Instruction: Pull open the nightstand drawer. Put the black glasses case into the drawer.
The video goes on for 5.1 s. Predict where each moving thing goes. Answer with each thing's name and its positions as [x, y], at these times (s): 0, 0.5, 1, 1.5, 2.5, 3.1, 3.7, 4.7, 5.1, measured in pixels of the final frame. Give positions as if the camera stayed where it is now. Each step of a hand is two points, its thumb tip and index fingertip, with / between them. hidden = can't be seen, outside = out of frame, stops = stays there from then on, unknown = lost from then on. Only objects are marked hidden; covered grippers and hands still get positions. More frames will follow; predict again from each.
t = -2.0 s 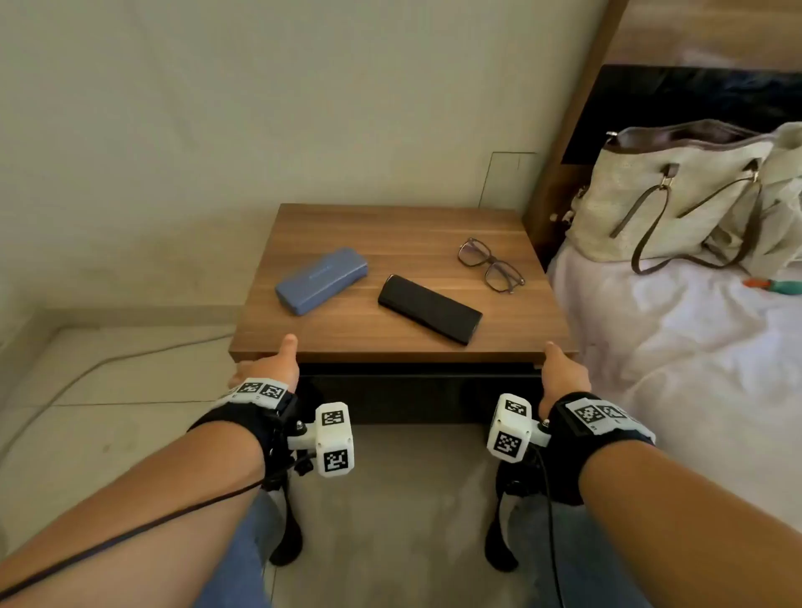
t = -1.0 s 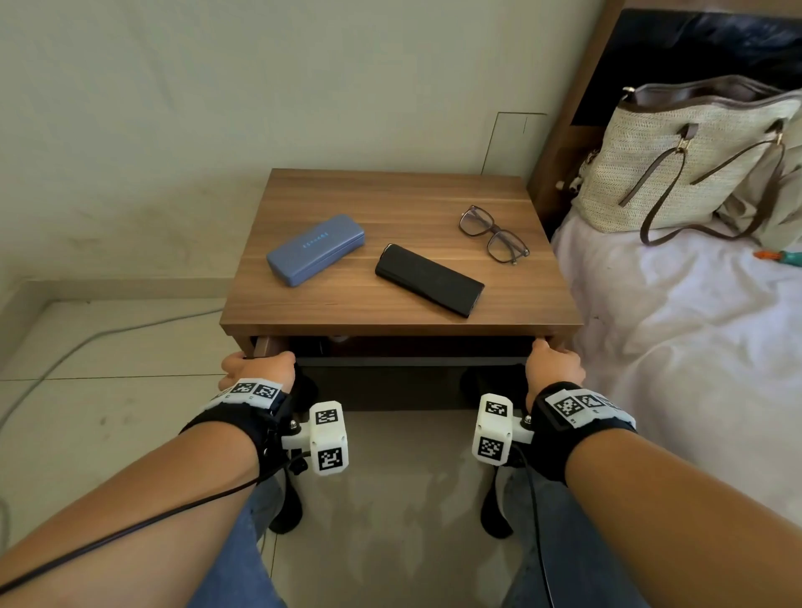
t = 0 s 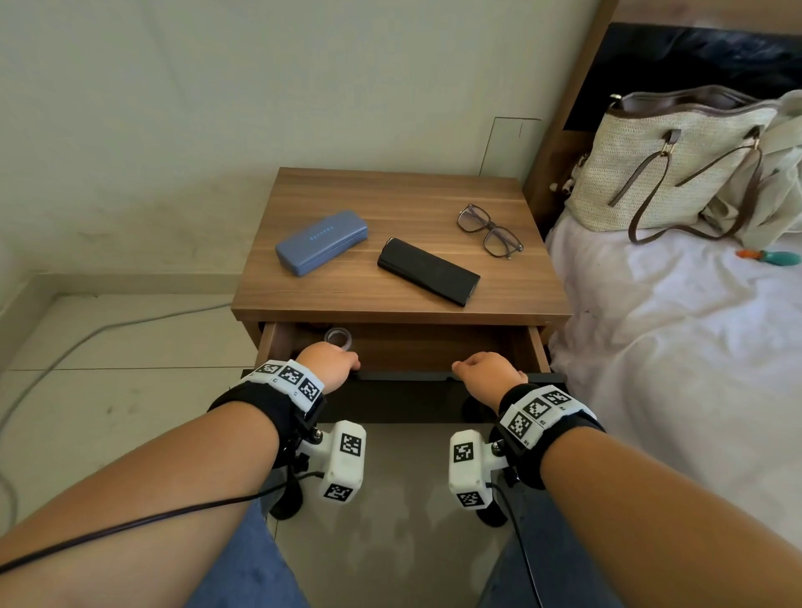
wooden drawer with black front: [403, 374] [406, 393] [404, 403] stops
black glasses case: [429, 271] [429, 271] [429, 271] [429, 271] [428, 271] [423, 296] [428, 363] stops
left hand: [352, 357]/[350, 367] [349, 386]/[359, 409] [345, 413]/[353, 424] [355, 378]/[358, 389] [386, 233]/[381, 247] [379, 274]/[368, 274] [385, 348]/[371, 363] [399, 346]/[394, 354] [405, 352]/[396, 362]
right hand: [457, 361]/[461, 374] [465, 397]/[472, 410] [471, 417]/[476, 428] [467, 380]/[469, 394] [462, 280]/[463, 289] [469, 294]/[475, 298] [471, 362]/[479, 371] [464, 362]/[467, 368] [463, 361]/[469, 368]

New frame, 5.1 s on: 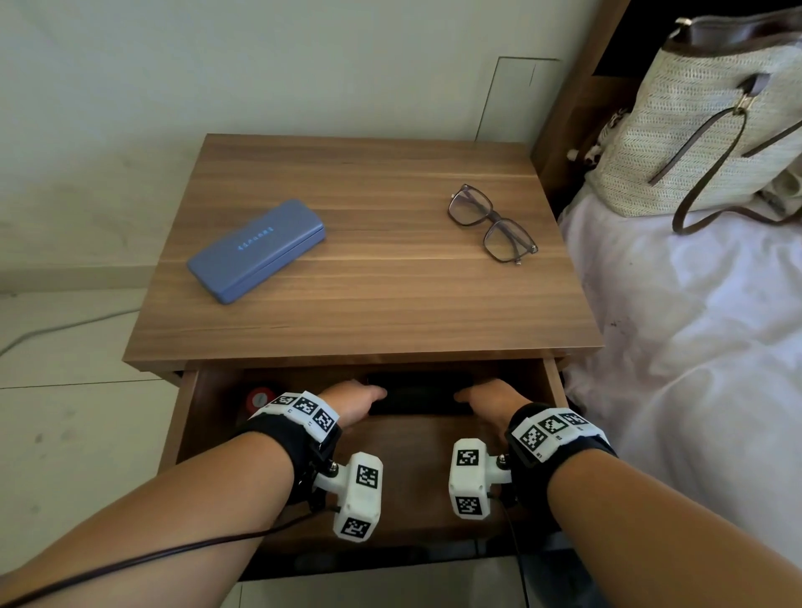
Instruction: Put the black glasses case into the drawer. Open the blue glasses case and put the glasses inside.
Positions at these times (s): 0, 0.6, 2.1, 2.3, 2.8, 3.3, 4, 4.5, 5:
blue glasses case: [257, 249] [257, 249] [272, 243] [301, 247] [369, 267] [380, 260] [394, 259] [394, 257] [410, 236]
left hand: [383, 387]/[372, 394] [367, 383]/[369, 395] [274, 285]/[244, 249] [301, 279]/[277, 257] [374, 284]/[366, 296] [389, 261]/[384, 283] [393, 277]/[381, 282] [388, 294]/[380, 280] [389, 244]/[391, 256]
right hand: [458, 396]/[464, 399] [437, 398]/[438, 403] [345, 267]/[338, 275] [341, 261]/[346, 270] [361, 251]/[363, 269] [383, 239]/[374, 261] [403, 250]/[383, 255] [413, 256]/[388, 252] [452, 236]/[406, 236]

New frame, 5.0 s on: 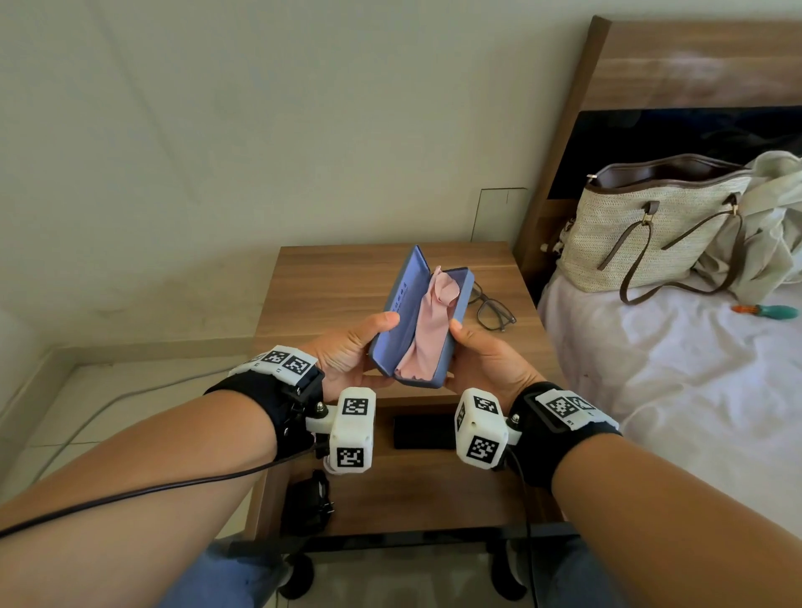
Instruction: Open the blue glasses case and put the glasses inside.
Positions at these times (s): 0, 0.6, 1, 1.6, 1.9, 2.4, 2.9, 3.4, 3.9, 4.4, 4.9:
blue glasses case: [421, 321] [421, 300] [414, 297] [411, 300] [408, 307] [405, 331] [403, 354] [406, 364] [409, 366] [407, 364] [406, 351]
dark-framed eyeglasses: [484, 305] [484, 305] [484, 305] [478, 300] [472, 292] [438, 319] [416, 355] [415, 366] [416, 368] [415, 367] [414, 353]
left hand: [410, 329]/[411, 331] [406, 293]/[410, 307] [403, 287]/[409, 300] [400, 291]/[405, 304] [397, 291]/[403, 308] [393, 305]/[407, 330] [397, 320]/[413, 346] [400, 327]/[413, 355] [406, 328]/[417, 356] [405, 327]/[413, 354] [390, 318]/[404, 346]
right hand: [441, 322]/[419, 319] [469, 288]/[464, 291] [489, 278]/[487, 283] [483, 294]/[482, 296] [478, 287]/[477, 286] [449, 308]/[441, 308] [421, 335]/[411, 335] [422, 347]/[412, 345] [424, 350]/[414, 346] [424, 348]/[415, 347] [448, 329]/[440, 287]

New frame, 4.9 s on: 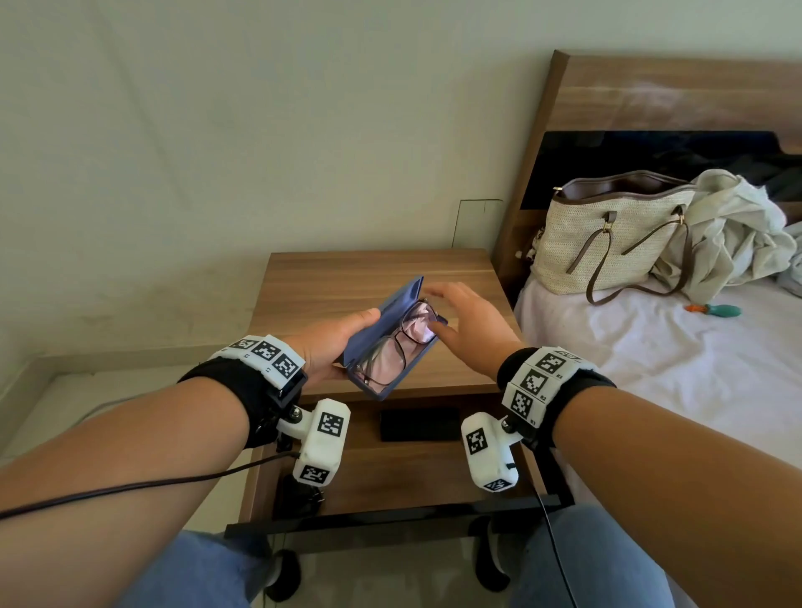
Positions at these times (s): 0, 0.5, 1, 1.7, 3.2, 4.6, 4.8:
blue glasses case: [392, 341] [399, 340] [401, 341] [408, 313] [416, 322] [408, 321] [410, 324]
dark-framed eyeglasses: [400, 343] [408, 343] [410, 342] [420, 310] [422, 322] stops
left hand: [379, 311]/[391, 337] [385, 312]/[400, 334] [390, 312]/[403, 336] [388, 287]/[411, 305] [421, 299]/[414, 281] [398, 299]/[394, 279] [398, 306]/[392, 280]
right hand: [430, 321]/[423, 284] [418, 336]/[427, 289] [420, 342]/[439, 289] [444, 307]/[406, 306] [442, 310]/[411, 307] [427, 294]/[429, 300] [411, 305]/[415, 325]

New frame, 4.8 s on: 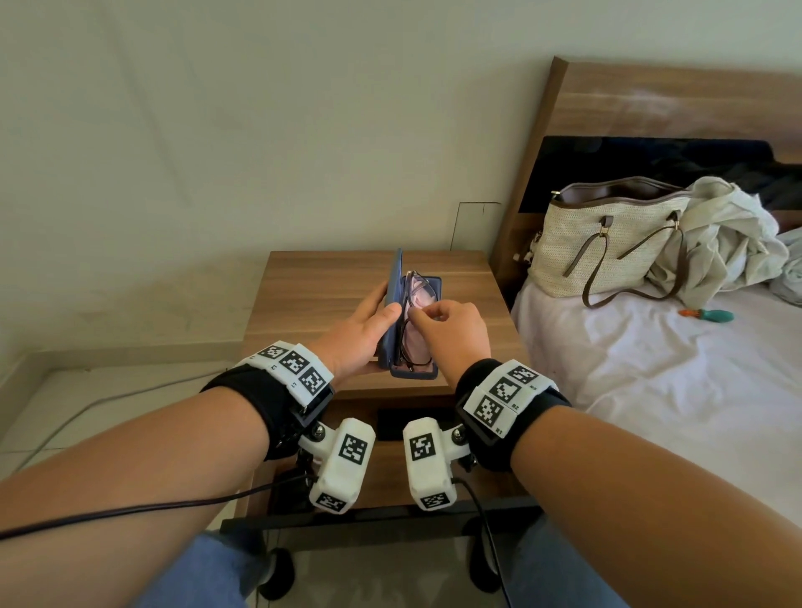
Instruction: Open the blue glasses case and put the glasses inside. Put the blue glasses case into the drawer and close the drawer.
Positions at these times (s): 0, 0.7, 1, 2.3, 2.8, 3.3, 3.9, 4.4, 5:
blue glasses case: [409, 321] [408, 318] [412, 320] [410, 320] [414, 317] [409, 330] [407, 341] [402, 374] [402, 406]
left hand: [398, 303]/[392, 278] [406, 308]/[389, 274] [408, 311]/[394, 277] [395, 297]/[398, 281] [403, 297]/[403, 284] [428, 324]/[403, 299] [423, 343]/[399, 311] [386, 404]/[377, 342] [372, 397]/[360, 405]
right hand: [410, 303]/[414, 322] [405, 300]/[405, 317] [411, 305]/[410, 319] [445, 316]/[416, 325] [441, 309]/[395, 308] [424, 317]/[400, 324] [417, 325]/[411, 326] [432, 338]/[436, 357] [433, 389]/[442, 399]

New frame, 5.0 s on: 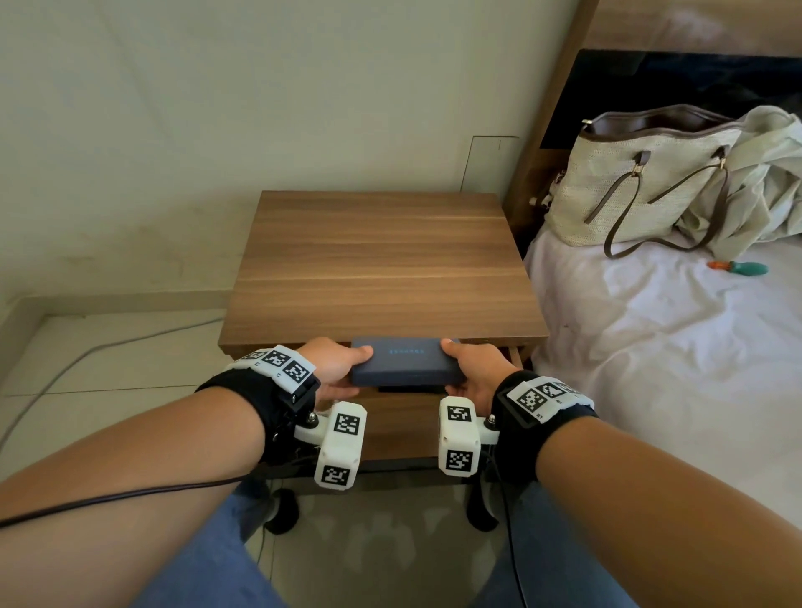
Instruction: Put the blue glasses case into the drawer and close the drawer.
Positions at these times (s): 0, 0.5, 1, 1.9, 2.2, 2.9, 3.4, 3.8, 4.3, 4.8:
wooden drawer with black front: [391, 421] [391, 421] [391, 421] [391, 421] [391, 421] [391, 421] [391, 421] [393, 416] [391, 399] [389, 380]
blue glasses case: [405, 361] [411, 396] [421, 412] [417, 418] [417, 418] [417, 418] [417, 418] [417, 418] [417, 418] hidden
left hand: [373, 351]/[360, 359] [383, 383]/[374, 390] [384, 384]/[375, 405] [390, 387]/[376, 406] [389, 382]/[386, 400] [382, 409]/[387, 439] [375, 448]/[362, 487] [369, 430]/[366, 463] [365, 385]/[375, 423] [359, 346]/[377, 387]
right hand: [438, 343]/[447, 353] [440, 383]/[439, 385] [453, 392]/[457, 402] [450, 388]/[455, 408] [445, 375]/[445, 389] [426, 404]/[417, 428] [422, 449]/[424, 485] [419, 431]/[413, 462] [409, 384]/[409, 420] [420, 341]/[404, 385]

